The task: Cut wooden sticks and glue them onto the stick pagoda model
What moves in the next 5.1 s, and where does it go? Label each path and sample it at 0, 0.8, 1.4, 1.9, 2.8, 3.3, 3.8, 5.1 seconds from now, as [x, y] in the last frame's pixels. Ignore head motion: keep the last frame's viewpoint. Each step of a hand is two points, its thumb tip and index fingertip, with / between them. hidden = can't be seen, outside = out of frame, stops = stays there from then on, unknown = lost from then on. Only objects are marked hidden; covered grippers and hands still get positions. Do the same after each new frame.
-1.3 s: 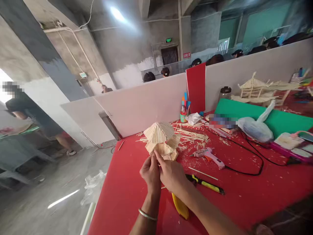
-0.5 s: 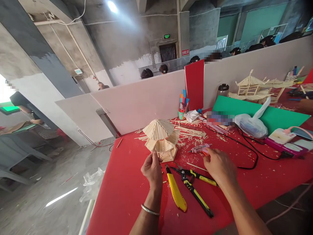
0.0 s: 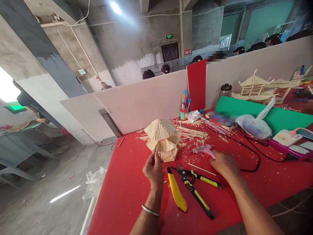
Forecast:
pink hot glue gun: [205, 151] [189, 142] [170, 141] [169, 143] [169, 144] stops
left hand: [157, 152]/[161, 155] [156, 153]/[156, 151] [157, 154]/[157, 152] [157, 153]/[157, 152] [157, 154]/[157, 153] [157, 154]/[157, 153] [156, 153]/[157, 152] [156, 151]/[161, 158]
right hand: [212, 158]/[212, 155] [186, 154]/[190, 150] [178, 147]/[179, 141] [178, 148]/[179, 147] [178, 148]/[179, 146] [179, 149]/[179, 146] [180, 150]/[179, 147] [178, 149]/[178, 145]

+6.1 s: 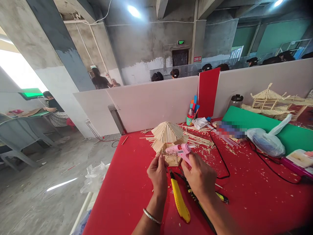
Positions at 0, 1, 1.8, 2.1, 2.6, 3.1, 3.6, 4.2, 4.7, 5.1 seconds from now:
pink hot glue gun: [181, 151] [180, 148] [180, 148] [180, 151] [183, 155] [180, 156] [182, 156] [183, 157] stops
right hand: [188, 157]/[186, 153] [185, 155]/[186, 152] [184, 154]/[185, 152] [184, 156]/[185, 153] [183, 163]/[187, 159] [183, 163]/[184, 161] [185, 163]/[185, 161] [185, 164]/[186, 160] stops

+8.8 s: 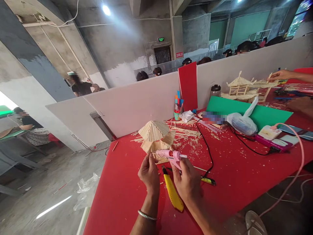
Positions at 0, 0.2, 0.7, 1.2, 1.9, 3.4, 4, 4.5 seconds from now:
pink hot glue gun: [173, 155] [173, 155] [173, 156] [172, 156] [173, 156] [175, 157] [181, 156] [196, 150]
right hand: [173, 163]/[175, 157] [173, 163]/[174, 158] [173, 164]/[175, 157] [173, 163]/[175, 156] [173, 164]/[175, 157] [175, 164]/[177, 157] [180, 164]/[182, 163] [197, 158]/[199, 155]

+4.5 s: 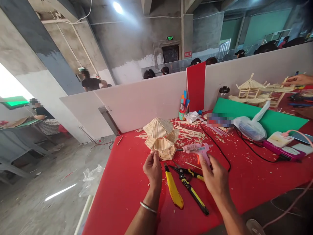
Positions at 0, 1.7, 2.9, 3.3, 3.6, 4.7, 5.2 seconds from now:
pink hot glue gun: [200, 150] [219, 157] stops
black and yellow cutting pliers: [186, 178] [187, 180] [200, 177] [183, 160] [181, 157] [181, 155] [181, 154]
right hand: [201, 158]/[202, 155] [187, 189]/[186, 176] [200, 187]/[184, 174] [188, 173]/[193, 154] [186, 169]/[192, 151] [185, 166]/[189, 150] [185, 166]/[186, 154]

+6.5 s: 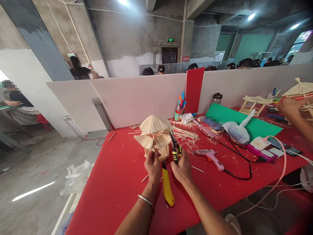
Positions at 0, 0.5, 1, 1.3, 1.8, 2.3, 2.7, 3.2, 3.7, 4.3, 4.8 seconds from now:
black and yellow cutting pliers: [176, 149] [176, 149] [176, 149] [176, 147] [185, 153] [187, 167] [184, 171] stops
left hand: [158, 150]/[158, 155] [158, 151]/[159, 156] [159, 151]/[159, 156] [159, 151]/[160, 156] [155, 151]/[157, 154] [149, 151]/[152, 153] [148, 151]/[147, 148] [150, 153]/[144, 148] [154, 154]/[148, 149] [162, 156]/[160, 153] [165, 156]/[163, 155]
right hand: [175, 161]/[178, 147] [175, 160]/[179, 147] [174, 159]/[178, 150] [175, 159]/[179, 152] [182, 165]/[185, 158] [192, 182]/[195, 167] [188, 183]/[192, 167] [166, 186]/[164, 173] [170, 191]/[166, 174] [187, 192]/[191, 171] [189, 190]/[191, 172]

